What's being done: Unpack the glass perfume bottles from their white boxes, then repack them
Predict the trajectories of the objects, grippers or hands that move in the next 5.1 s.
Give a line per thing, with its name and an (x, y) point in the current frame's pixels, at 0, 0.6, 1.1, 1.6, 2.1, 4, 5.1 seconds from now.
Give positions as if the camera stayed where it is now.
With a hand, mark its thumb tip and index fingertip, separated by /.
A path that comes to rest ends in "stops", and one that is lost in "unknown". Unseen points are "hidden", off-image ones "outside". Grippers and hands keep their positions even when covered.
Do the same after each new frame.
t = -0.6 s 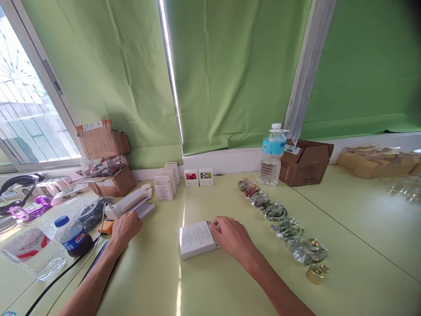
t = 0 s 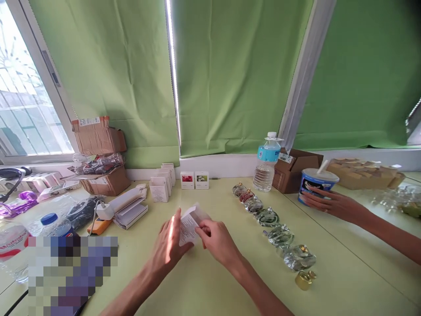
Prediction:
white perfume box: (191, 226) (159, 191) (157, 193) (157, 189) (157, 194) stops
white perfume box with red picture: (187, 180) (187, 180) (187, 180) (187, 180) (190, 180) (192, 227) (191, 227)
left hand: (189, 244)/(181, 212) (167, 200)/(153, 189) (167, 200)/(150, 188) (173, 195)/(150, 182) (190, 184)/(189, 173) unknown
right hand: (198, 227)/(196, 232) (196, 233)/(190, 228) (193, 239)/(190, 241) (192, 243)/(192, 249) (190, 247)/(190, 250) (205, 221)/(202, 223) (201, 228)/(204, 214)

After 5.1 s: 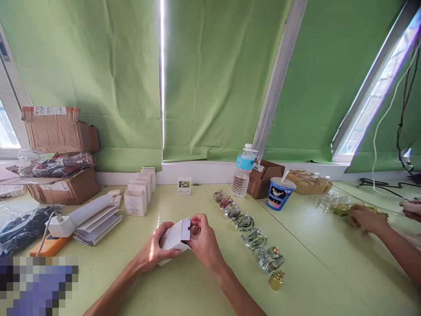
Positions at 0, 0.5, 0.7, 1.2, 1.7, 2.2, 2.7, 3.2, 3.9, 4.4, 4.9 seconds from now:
white perfume box with red picture: (174, 239) (172, 239) (173, 240) (177, 245) (177, 248) (173, 244) (164, 239) (147, 234) stops
reddish glass perfume bottle: hidden hidden hidden hidden hidden hidden (189, 230) (182, 245) (180, 244) (178, 244) (178, 237)
gold perfume cap: hidden hidden hidden hidden hidden (194, 236) (205, 225) (195, 235) (196, 234) (192, 235) (207, 223)
left hand: (180, 254)/(177, 231) (180, 251)/(177, 230) (180, 256)/(179, 231) (179, 266)/(178, 235) (185, 272)/(186, 230) (178, 261)/(180, 236) (167, 250)/(167, 226) (187, 252)/(187, 236) (182, 248)/(185, 245) (183, 248)/(184, 246) (183, 242)/(180, 239)
right hand: (185, 238)/(188, 223) (183, 231)/(187, 225) (185, 239)/(181, 235) (187, 250)/(180, 248) (180, 254)/(178, 252) (188, 242)/(187, 242) (200, 228)/(200, 231) (196, 237)/(200, 242) (194, 235)/(195, 238) (191, 236)/(189, 239) (208, 228)/(206, 231)

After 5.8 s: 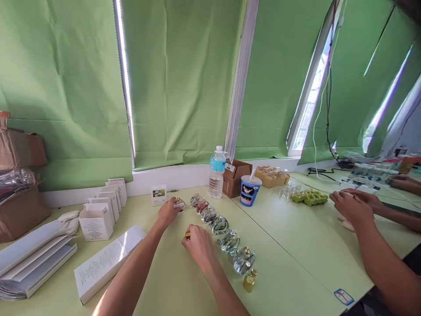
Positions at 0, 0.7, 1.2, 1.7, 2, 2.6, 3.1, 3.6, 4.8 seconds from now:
white perfume box with red picture: (109, 262) (116, 256) (117, 251) (118, 251) (125, 255) (129, 262) (123, 277) stops
white cardboard insert: hidden hidden hidden hidden (139, 242) (159, 226) (128, 230) (105, 256) (43, 246)
gold perfume cap: (187, 235) hidden hidden (184, 213) (184, 213) hidden hidden hidden (185, 214)
left hand: (182, 208)/(177, 200) (109, 252)/(108, 245) (111, 256)/(109, 246) (111, 266)/(106, 248) (120, 270)/(118, 248) (133, 273)/(127, 243) (120, 268)/(125, 252) (93, 251)/(101, 243) (26, 261)/(28, 252)
right hand: (191, 239)/(189, 238) (173, 217)/(176, 213) unknown

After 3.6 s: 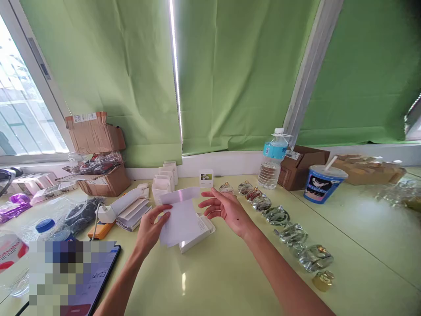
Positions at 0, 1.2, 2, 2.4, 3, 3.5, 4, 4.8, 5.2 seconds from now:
white perfume box with red picture: (199, 235) (199, 235) (195, 232) (193, 232) (184, 209) (162, 190) (163, 190) (163, 195) (163, 195)
white perfume box with green picture: (206, 178) (206, 178) (206, 178) (206, 178) (206, 178) (206, 178) (206, 178) (203, 182) (206, 222)
white cardboard insert: (180, 217) (136, 203) (130, 202) (131, 202) (133, 210) stops
left hand: (170, 212)/(171, 208) (130, 209)/(128, 204) (141, 209)/(132, 218) (129, 218)/(125, 220) (183, 226)/(174, 204) (171, 199)/(159, 193) (177, 196)/(153, 185) (190, 207)/(188, 200) (209, 237)/(206, 214)
right hand: (213, 189)/(202, 196) (207, 204)/(203, 208) (203, 214)/(202, 222) (201, 227)/(211, 235) (193, 215)/(189, 210) (197, 215)/(193, 210) (203, 210)/(199, 206) (203, 183)/(200, 179) (219, 218)/(213, 204)

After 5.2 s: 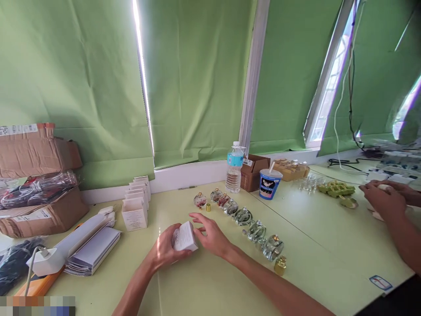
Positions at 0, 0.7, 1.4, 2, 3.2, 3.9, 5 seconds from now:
white perfume box with green picture: (184, 237) (193, 246) (190, 238) (189, 237) (193, 245) (194, 243) (156, 234)
left hand: (189, 253)/(184, 228) (198, 262)/(193, 235) (195, 253)/(189, 230) (195, 251)/(187, 229) (198, 262)/(192, 234) (200, 260)/(195, 231) (194, 249)/(198, 236)
right hand: (196, 230)/(189, 217) (202, 241)/(198, 230) (202, 237)/(200, 238) (202, 239)/(205, 245) (203, 251)/(203, 254) (201, 249)/(205, 247) (204, 235)/(207, 238)

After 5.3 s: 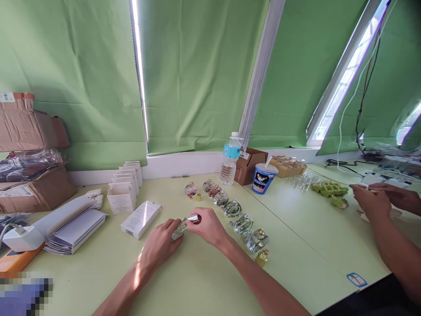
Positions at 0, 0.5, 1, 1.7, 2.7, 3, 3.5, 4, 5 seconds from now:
white perfume box with green picture: (141, 219) (141, 219) (141, 219) (141, 219) (141, 219) (141, 219) (149, 215) (153, 217) (164, 223)
greenish glass perfume bottle: (179, 230) (180, 230) (178, 229) (174, 221) (195, 199) stops
silver perfume cap: (193, 218) (193, 221) (193, 221) (206, 208) (204, 207) (204, 208) (199, 210) (198, 211) (194, 211)
left hand: (178, 236)/(184, 224) (179, 235)/(185, 225) (181, 233)/(187, 228) (178, 225)/(177, 221) (198, 204)/(193, 195) (185, 197)/(180, 193) (151, 213)/(144, 207) unknown
right hand: (190, 222)/(191, 225) (191, 225)/(190, 224) (192, 224)/(191, 224) (206, 211)/(204, 211) (206, 212)/(204, 209) (207, 212)/(205, 211) (196, 215)/(199, 212) (194, 211)/(196, 206) (214, 193)/(213, 195)

